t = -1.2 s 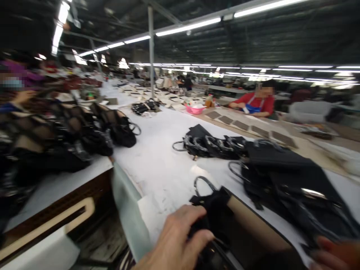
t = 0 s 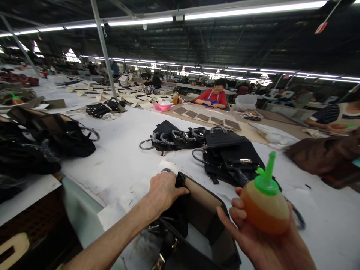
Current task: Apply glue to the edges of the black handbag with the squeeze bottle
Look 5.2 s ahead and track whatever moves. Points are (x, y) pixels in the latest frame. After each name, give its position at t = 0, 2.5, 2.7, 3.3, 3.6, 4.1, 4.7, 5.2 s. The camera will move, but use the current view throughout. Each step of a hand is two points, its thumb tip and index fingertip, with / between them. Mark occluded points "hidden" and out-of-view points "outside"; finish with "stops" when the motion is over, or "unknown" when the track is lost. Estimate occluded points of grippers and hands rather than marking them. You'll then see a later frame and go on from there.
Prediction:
black handbag with tan lining: (188, 229) (140, 211) (139, 211) (134, 218) stops
glue squeeze bottle with green nozzle: (265, 204) hidden (247, 188) (232, 187) (229, 189) (225, 195) (225, 195) (227, 192)
left hand: (185, 189)/(173, 185) (171, 174)/(165, 175) (171, 178)/(168, 178) (167, 186)/(162, 187) (167, 188)/(163, 189) (166, 188)/(161, 188) (168, 187)/(163, 186) (169, 185)/(166, 187)

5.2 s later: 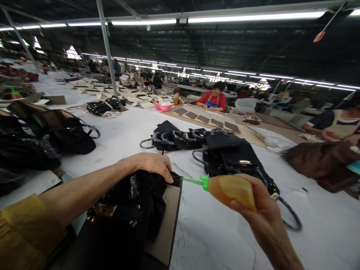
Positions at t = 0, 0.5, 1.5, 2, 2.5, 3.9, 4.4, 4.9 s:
black handbag with tan lining: (132, 218) (137, 216) (143, 219) (145, 218) (144, 216) (149, 205) (152, 178) (155, 179)
glue squeeze bottle with green nozzle: (229, 191) (228, 195) (229, 198) (226, 210) (224, 223) (221, 233) (225, 217) (212, 195)
left hand: (172, 183)/(168, 184) (174, 181)/(168, 181) (176, 179)/(170, 178) (176, 179)/(170, 178) (176, 178)/(168, 177) (176, 174)/(170, 175) (172, 166)/(172, 160) (170, 168)/(171, 165)
right hand: (231, 195)/(237, 178) (231, 198)/(234, 182) (229, 202)/(235, 184) (228, 213)/(231, 196) (226, 227)/(228, 207) (223, 231)/(224, 218) (229, 213)/(224, 207) (215, 192)/(215, 189)

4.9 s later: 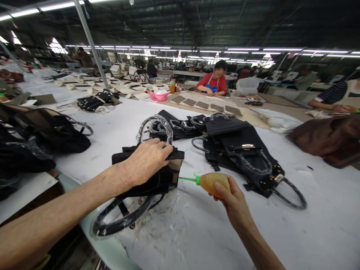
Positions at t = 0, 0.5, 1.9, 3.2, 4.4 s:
black handbag with tan lining: (149, 174) (144, 174) (144, 198) (147, 199) (149, 199)
glue squeeze bottle with green nozzle: (213, 184) (208, 184) (205, 196) (205, 194) (207, 198)
left hand: (165, 160)/(165, 157) (162, 161)/(161, 159) (156, 189)/(160, 185) (160, 194)/(164, 186) (161, 203)/(164, 187)
right hand: (216, 181)/(216, 177) (209, 185)/(213, 176) (206, 197)/(210, 187) (206, 195)/(210, 187) (209, 193)/(211, 196)

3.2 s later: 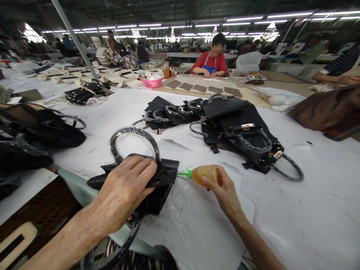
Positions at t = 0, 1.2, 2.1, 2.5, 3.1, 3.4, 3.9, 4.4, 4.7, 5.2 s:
glue squeeze bottle with green nozzle: (204, 175) (206, 179) (205, 178) (205, 180) (205, 183) (205, 185) (204, 188) (205, 194) (207, 198) (211, 205)
left hand: (154, 178)/(158, 170) (156, 187)/(158, 171) (159, 185)/(159, 172) (157, 182)/(159, 173) (157, 176)/(156, 172) (156, 173)/(156, 171) stops
right hand: (204, 176)/(208, 168) (208, 174)/(209, 177) (207, 174)/(208, 176) (206, 176)/(208, 177) (207, 180)/(207, 180) (207, 181)/(206, 181) (207, 184)/(204, 184) (209, 190)/(205, 191) (209, 194)/(206, 194) (214, 200)/(209, 202)

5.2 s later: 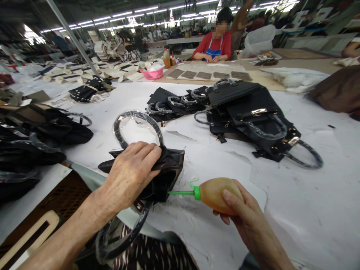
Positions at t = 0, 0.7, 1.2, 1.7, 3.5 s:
black handbag with tan lining: (146, 178) (146, 179) (146, 179) (146, 179) (130, 159)
glue squeeze bottle with green nozzle: (219, 195) (216, 197) (219, 200) (218, 202) outside
left hand: (162, 164)/(161, 157) (161, 165)/(161, 157) (162, 165)/(162, 157) (160, 164)/(162, 157) (124, 136)/(127, 134)
right hand: (222, 189)/(216, 192) (220, 188)/(214, 191) (223, 192)/(216, 196) (221, 196)/(218, 195) outside/(351, 108)

